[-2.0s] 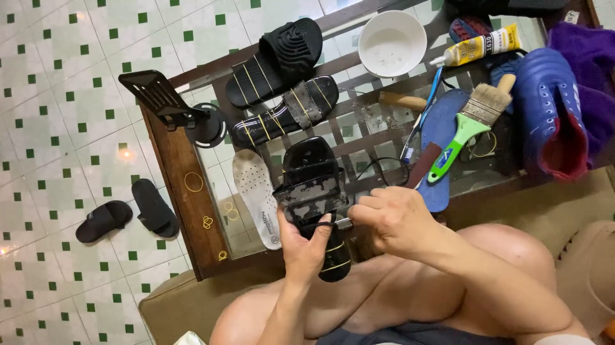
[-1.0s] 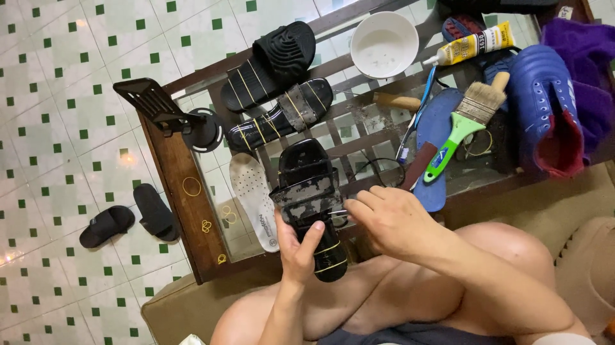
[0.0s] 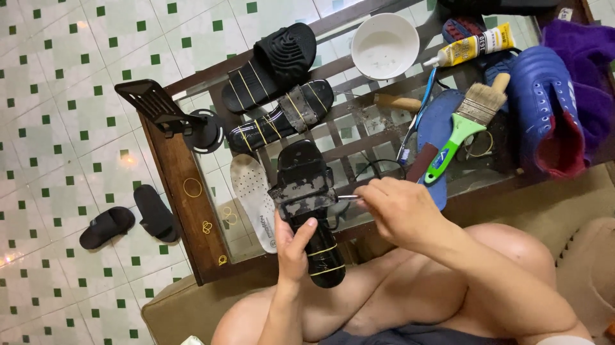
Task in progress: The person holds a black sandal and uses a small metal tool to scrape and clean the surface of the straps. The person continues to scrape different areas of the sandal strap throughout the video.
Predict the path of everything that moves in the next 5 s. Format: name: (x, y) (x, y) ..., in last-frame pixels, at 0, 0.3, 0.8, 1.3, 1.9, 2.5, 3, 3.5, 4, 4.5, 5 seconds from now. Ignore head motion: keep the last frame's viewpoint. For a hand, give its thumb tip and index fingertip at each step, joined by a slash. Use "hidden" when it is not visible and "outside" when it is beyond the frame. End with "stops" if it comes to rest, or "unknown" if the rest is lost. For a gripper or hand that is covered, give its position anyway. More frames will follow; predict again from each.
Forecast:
black sandal with peeling grey strap: (308, 207) (311, 207) (314, 207) (311, 207) (313, 207) (317, 209) (310, 207) (310, 209) (317, 210) (324, 213) (307, 209)
metal tweezers: (354, 196) (342, 210) (347, 203) (365, 185) (342, 211) (352, 198) (369, 187) (341, 214) (367, 184) (414, 127) (352, 209)
thin black trim strip: (378, 162) (378, 162) (378, 162) (371, 172) (376, 169) (373, 175) (354, 195) (352, 196) (354, 193) (374, 168) (333, 191)
left hand: (310, 224)/(299, 198) (319, 223)/(301, 196) (325, 224)/(308, 198) (318, 222)/(306, 200) (328, 223)/(309, 201) (331, 220)/(313, 204) (327, 221)/(308, 200) (326, 222)/(306, 200) (332, 224)/(310, 200) (339, 227)/(319, 200) (321, 222)/(305, 202)
right hand: (362, 203)/(359, 196) (347, 212)/(355, 213) (369, 203)/(357, 203) (376, 189)/(376, 188) (346, 212)/(357, 219) (374, 201)/(362, 198) (380, 191)/(381, 200) (346, 215)/(361, 224) (385, 183)/(375, 190) (421, 122)/(420, 129) (359, 212)/(374, 219)

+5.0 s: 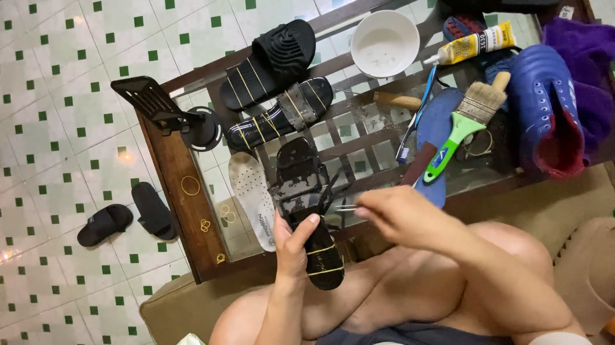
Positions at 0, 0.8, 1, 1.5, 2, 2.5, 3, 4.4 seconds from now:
metal tweezers: (351, 208) (344, 206) (358, 189) (414, 135) (425, 144) (331, 214) (327, 214) (336, 212)
thin black trim strip: (332, 190) (331, 191) (338, 190) (369, 166) (348, 178) (348, 178) (348, 178) (334, 177)
left hand: (320, 220)/(303, 201) (322, 222)/(303, 198) (325, 223)/(305, 200) (328, 223)/(310, 203) (309, 222)/(299, 201) (302, 214)/(289, 201) (304, 215)/(290, 204) (316, 220)/(302, 201)
right hand: (359, 211)/(373, 218) (354, 203)/(355, 214) (367, 187)/(363, 196) (420, 131)/(414, 143) (436, 153)/(450, 154) (340, 216)/(333, 228) (332, 217)/(329, 230) (342, 209)/(343, 218)

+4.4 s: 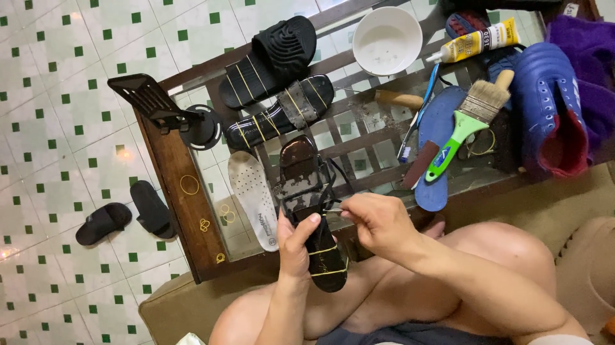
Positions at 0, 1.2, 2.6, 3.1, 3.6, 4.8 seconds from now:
metal tweezers: (338, 211) (397, 173) (340, 204) (345, 215) (353, 208) (331, 249)
thin black trim strip: (337, 175) (368, 170) (392, 147) (390, 149) (390, 149) (378, 171)
right hand: (344, 208)/(345, 217) (419, 185)/(411, 182) (347, 204)/(348, 214) (344, 208)/(341, 221) (351, 201)/(346, 216) (338, 247)/(333, 236)

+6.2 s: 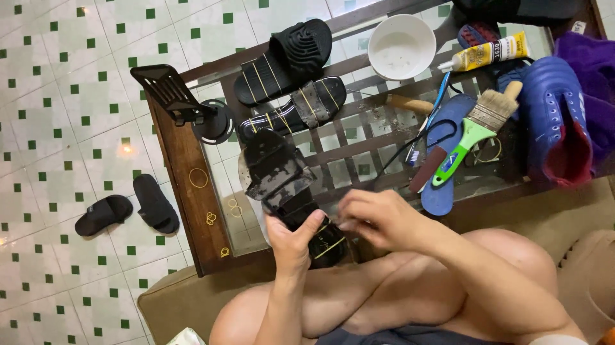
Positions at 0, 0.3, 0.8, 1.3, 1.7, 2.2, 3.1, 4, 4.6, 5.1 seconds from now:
black sandal with peeling grey strap: (288, 195) (279, 196) (284, 194) (297, 194) (315, 194) (304, 193) (293, 191) (276, 191) (279, 188) (289, 185)
metal tweezers: (340, 223) (348, 254) (340, 274) (354, 216) (355, 205) (356, 211) (350, 221) (360, 208) (350, 213) (347, 205)
thin black trim strip: (400, 155) (394, 163) (396, 175) (413, 170) stops
left hand: (321, 213)/(288, 194) (307, 210)/(280, 196) (319, 218)/(289, 197) (335, 221)/(293, 198) (345, 224)/(308, 190) (333, 219)/(300, 193) (326, 216)/(289, 194) (311, 213)/(274, 195) (316, 211)/(279, 195) (327, 205)/(289, 191)
right hand: (340, 227)/(344, 226) (349, 229)/(346, 226) (349, 250)/(337, 238) (346, 216)/(338, 209) (338, 216)/(336, 204) (369, 209)/(361, 211) (343, 238)/(343, 230) (346, 232)/(349, 230) (337, 227)/(334, 218) (331, 218)/(333, 216)

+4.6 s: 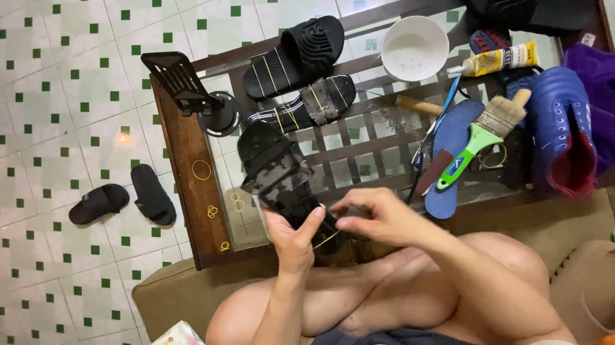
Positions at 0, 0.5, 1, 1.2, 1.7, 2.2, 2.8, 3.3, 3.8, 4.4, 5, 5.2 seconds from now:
black sandal with peeling grey strap: (284, 185) (294, 182) (302, 182) (302, 182) (298, 182) (298, 180) (301, 179) (301, 181) (304, 183) (306, 176) stops
metal tweezers: (354, 212) (351, 204) (355, 202) (354, 202) (356, 204) (355, 205) (357, 208) (364, 211) (365, 212) (359, 201) (354, 204) (349, 198)
left hand: (320, 209)/(283, 191) (331, 204)/(293, 188) (333, 202)/(300, 186) (334, 204)/(298, 187) (324, 200)/(289, 182) (327, 207)/(300, 189) (337, 211)/(301, 186) (337, 215)/(303, 194) (339, 227)/(304, 199) (337, 209)/(315, 189) (342, 215)/(316, 196) (343, 213)/(319, 196)
right hand: (341, 226)/(337, 217) (334, 217)/(335, 215) (337, 215)/(336, 213) (341, 216)/(340, 213) (343, 215)/(339, 218) (341, 218)/(342, 225) (344, 222)/(351, 230) (350, 221)/(354, 230) (348, 230)/(350, 228) (347, 213)/(347, 213) (345, 220)/(344, 219) (356, 203)/(350, 208)

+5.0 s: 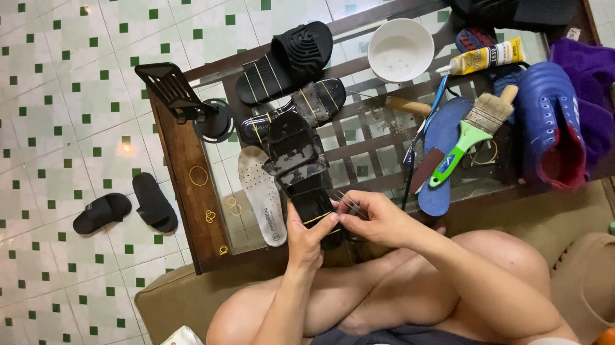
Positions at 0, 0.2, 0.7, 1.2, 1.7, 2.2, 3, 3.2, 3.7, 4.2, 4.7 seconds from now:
black sandal with peeling grey strap: (302, 175) (302, 175) (304, 175) (312, 173) (310, 175) (313, 175) (313, 176) (313, 176) (315, 176) (324, 173) (321, 174)
metal tweezers: (350, 204) (344, 198) (349, 204) (352, 206) (352, 209) (344, 209) (342, 212) (354, 205) (349, 232) (349, 226) (350, 235)
left hand: (338, 216)/(313, 197) (339, 213)/(314, 197) (341, 219)/(317, 199) (344, 224)/(322, 200) (339, 222)/(317, 202) (341, 222)/(321, 204) (337, 223)/(320, 203) (339, 223)/(322, 202) (344, 223)/(324, 205) (348, 224)/(327, 206) (336, 223)/(323, 208)
right hand: (342, 220)/(340, 219) (351, 203)/(345, 208) (359, 200)/(349, 200) (362, 205)/(355, 202) (361, 208)/(354, 204) (363, 201)/(357, 202) (363, 210)/(360, 207) (369, 217)/(358, 198) (353, 220)/(341, 211) (351, 223)/(351, 213) (347, 219)/(348, 215)

